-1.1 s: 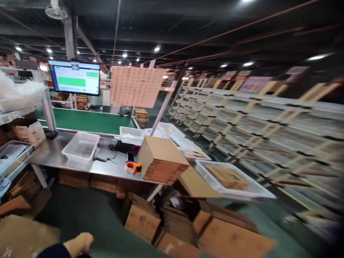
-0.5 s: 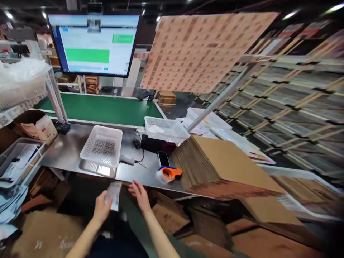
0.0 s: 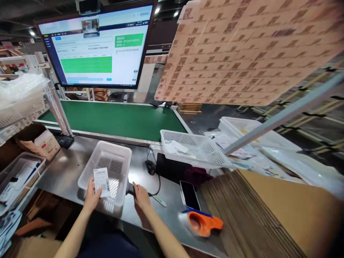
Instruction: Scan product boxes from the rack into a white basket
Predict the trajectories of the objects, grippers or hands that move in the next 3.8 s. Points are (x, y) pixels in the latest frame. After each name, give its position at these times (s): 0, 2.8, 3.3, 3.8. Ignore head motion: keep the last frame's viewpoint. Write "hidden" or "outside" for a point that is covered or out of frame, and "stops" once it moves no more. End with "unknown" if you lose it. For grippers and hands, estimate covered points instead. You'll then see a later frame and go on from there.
gray barcode scanner: (131, 189) hidden hidden (134, 230)

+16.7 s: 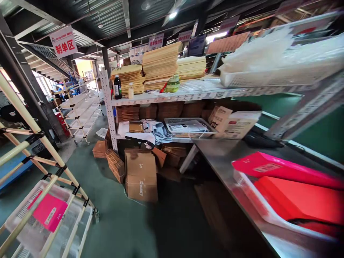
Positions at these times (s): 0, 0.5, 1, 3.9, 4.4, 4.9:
red box with glasses print: hidden hidden (204, 180) outside stops
slim pink box: (48, 209) (48, 209) (48, 209) hidden (163, 163) (267, 139)

